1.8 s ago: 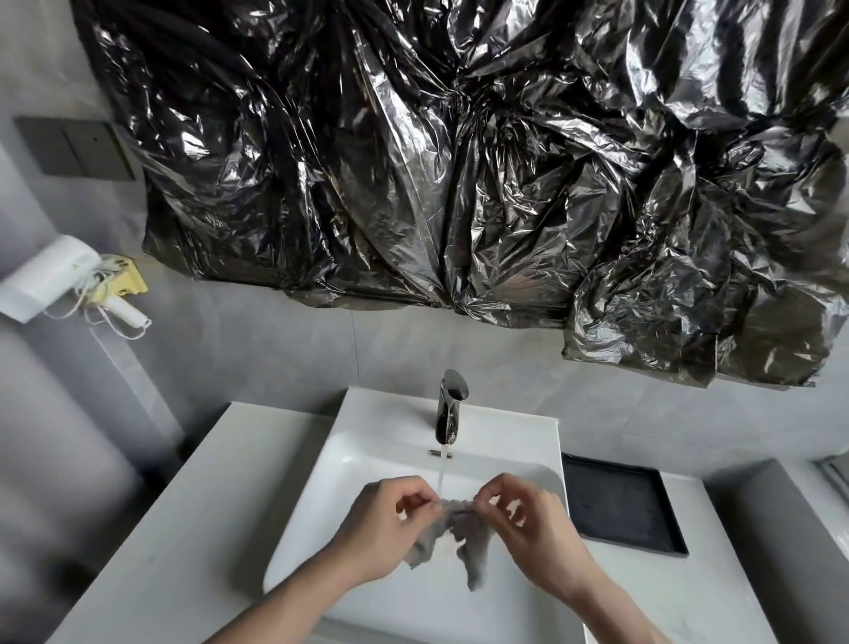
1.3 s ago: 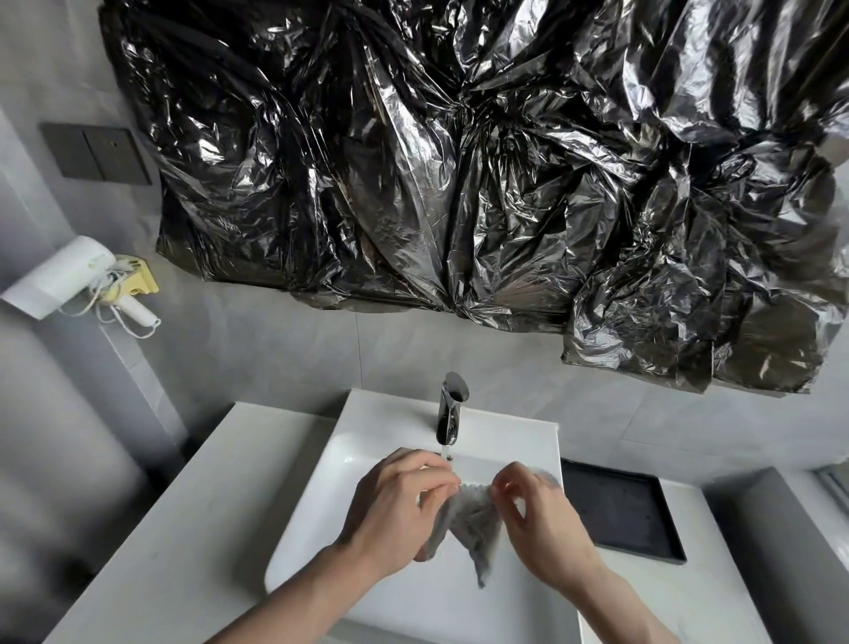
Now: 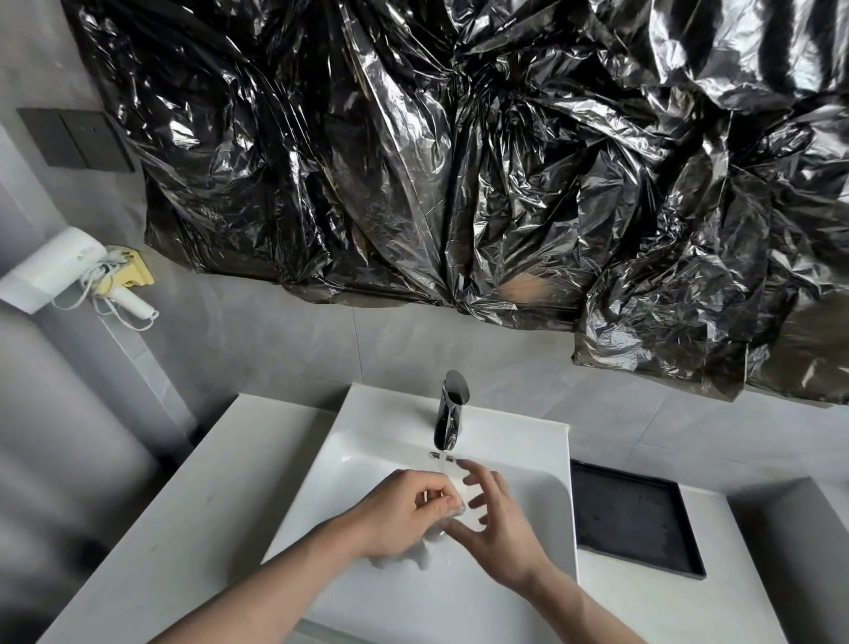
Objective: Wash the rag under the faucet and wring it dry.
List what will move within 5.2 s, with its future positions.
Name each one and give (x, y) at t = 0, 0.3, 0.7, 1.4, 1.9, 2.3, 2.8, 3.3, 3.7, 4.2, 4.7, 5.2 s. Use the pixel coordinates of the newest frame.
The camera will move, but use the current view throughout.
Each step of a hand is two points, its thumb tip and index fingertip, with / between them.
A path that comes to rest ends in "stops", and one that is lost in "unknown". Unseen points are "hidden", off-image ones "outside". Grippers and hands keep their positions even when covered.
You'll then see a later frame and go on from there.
grey rag: (427, 542) (443, 525) (470, 502) (428, 487) (439, 498) (430, 481) (409, 485) (445, 484) (446, 472) (429, 462) (439, 469) (447, 478)
left hand: (460, 498)/(459, 512) (443, 482)/(431, 487) (458, 490)/(451, 475) (397, 445)/(401, 452) (425, 494)/(427, 482) (417, 446)/(422, 458) (406, 476)/(421, 445) (430, 476)/(419, 472) (445, 479)/(448, 475) (417, 455)/(427, 453) (423, 488)/(435, 456) (441, 454)/(433, 482)
right hand: (442, 521)/(453, 471) (471, 492)/(474, 504) (464, 469)/(458, 484) (452, 469)/(456, 478) (434, 470)/(438, 488) (436, 495)/(435, 472) (431, 510)/(423, 478) (474, 483)/(464, 480) (455, 480)/(448, 475) (435, 497)/(426, 483) (436, 458)/(436, 477) (456, 466)/(460, 495)

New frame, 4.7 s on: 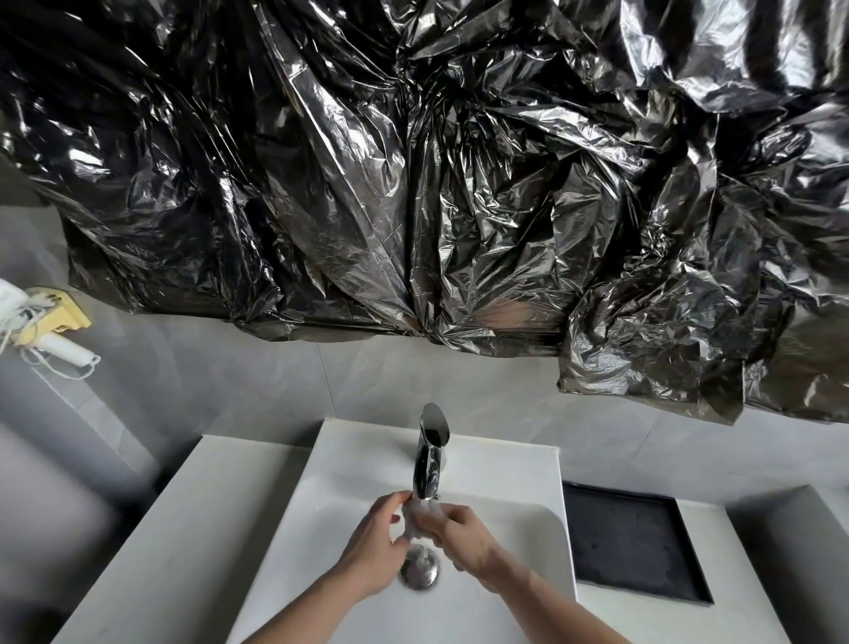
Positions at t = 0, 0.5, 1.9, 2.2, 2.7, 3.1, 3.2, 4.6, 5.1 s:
grey rag: (421, 519) (430, 527) (419, 530) (430, 529) (418, 526) (423, 526) (420, 526) (416, 538) (441, 520)
left hand: (405, 540)/(416, 501) (422, 500)/(415, 532) (400, 518)/(411, 491) (416, 515)/(420, 521) (398, 482)/(411, 508) (426, 506)/(421, 517) (418, 508)/(415, 525) (379, 497)/(391, 492) (418, 478)/(443, 421)
right hand: (415, 510)/(417, 532) (439, 514)/(446, 548) (434, 503)/(414, 527) (446, 506)/(439, 530) (425, 503)/(412, 536) (436, 499)/(420, 537) (436, 494)/(415, 532) (417, 503)/(401, 531) (423, 528)/(432, 534)

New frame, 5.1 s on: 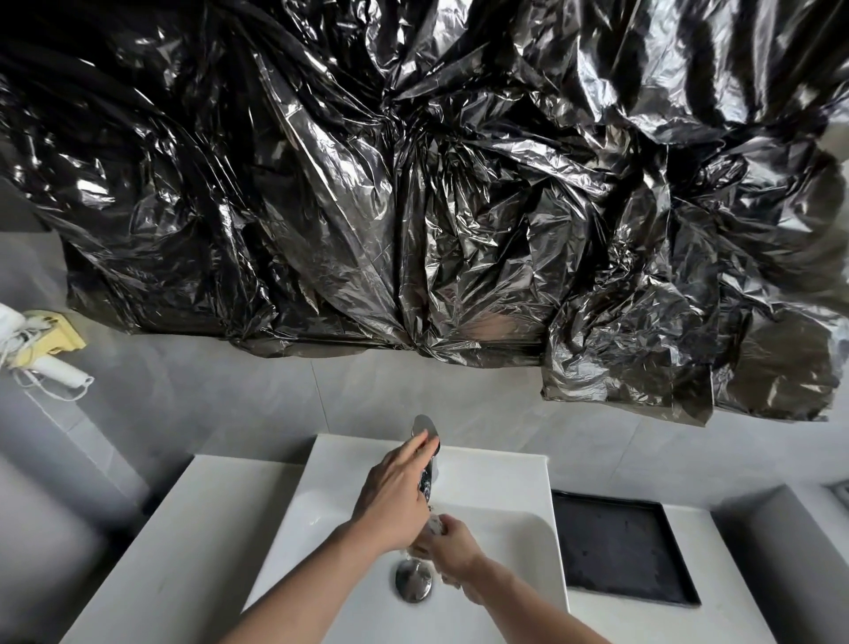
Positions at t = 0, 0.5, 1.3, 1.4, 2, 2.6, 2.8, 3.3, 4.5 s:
grey rag: (434, 528) (469, 587) (448, 570) (446, 572) (464, 580) (452, 570) (456, 568) (444, 563) (445, 561)
left hand: (410, 487)/(433, 431) (403, 591)/(444, 533) (426, 569)/(425, 571) (432, 587)/(429, 585) (431, 617)/(471, 555) (416, 559)/(431, 558) (427, 580)/(435, 584) (425, 572)/(427, 531) (446, 624)/(436, 587)
right hand: (416, 537)/(425, 542) (457, 631)/(454, 607) (462, 579)/(459, 590) (468, 581)/(453, 583) (441, 639)/(472, 618) (476, 578)/(477, 596) (489, 575)/(473, 584) (440, 587)/(463, 572) (452, 567)/(456, 568)

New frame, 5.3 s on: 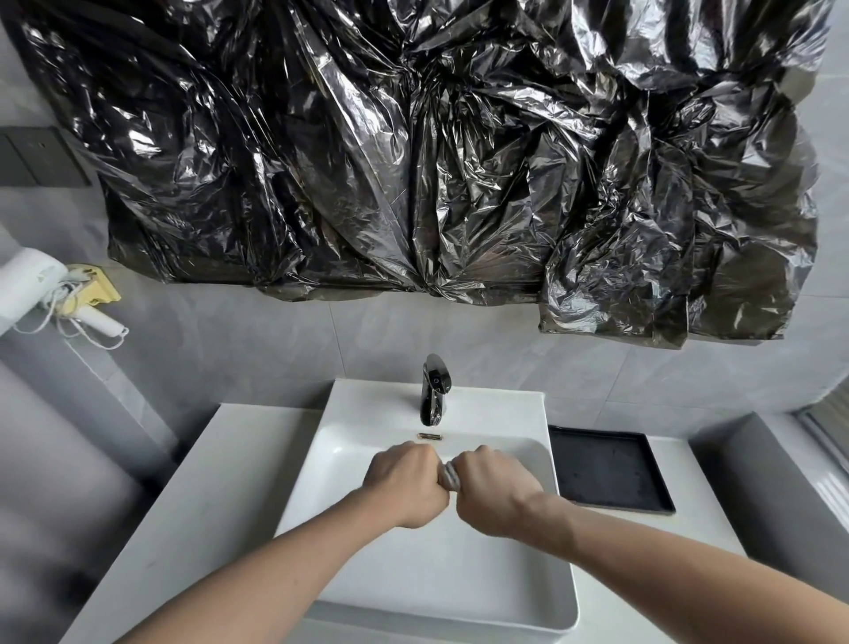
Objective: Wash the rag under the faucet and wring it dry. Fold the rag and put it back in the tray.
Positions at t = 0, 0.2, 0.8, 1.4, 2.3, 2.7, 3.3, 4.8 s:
grey rag: (450, 477) (452, 487) (455, 515) (434, 609) outside outside outside outside
left hand: (432, 487)/(420, 491) (448, 523)/(451, 530) (429, 520)/(425, 525) (404, 628)/(427, 593) outside outside outside outside
right hand: (468, 491)/(468, 497) (469, 494)/(468, 503) (447, 538)/(462, 521) (469, 579)/(447, 585) outside outside outside outside

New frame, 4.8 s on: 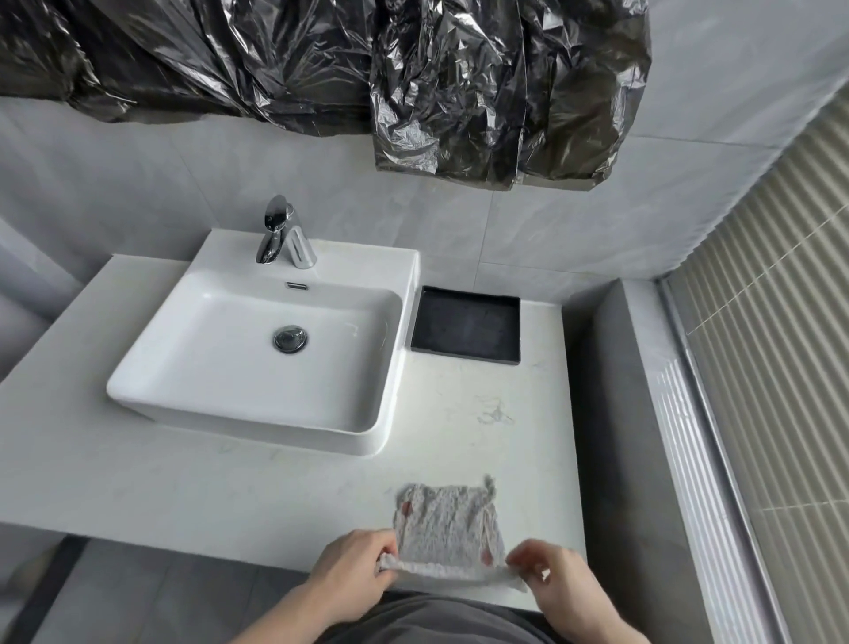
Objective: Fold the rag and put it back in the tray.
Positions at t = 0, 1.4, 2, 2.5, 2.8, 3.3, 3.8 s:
grey rag: (448, 534) (439, 525) (395, 522) (402, 523) (435, 504) (467, 405) (468, 370)
left hand: (399, 569)/(392, 564) (372, 558)/(402, 532) (350, 556)/(373, 530) (358, 538)/(383, 523) (385, 497)/(406, 464) (453, 412)/(435, 407) (449, 355)/(443, 357)
right hand: (529, 576)/(509, 573) (483, 513)/(485, 516) (403, 516)/(410, 495) (436, 538)/(437, 538) (450, 497)/(458, 493) (481, 406)/(483, 387) (496, 365)/(493, 362)

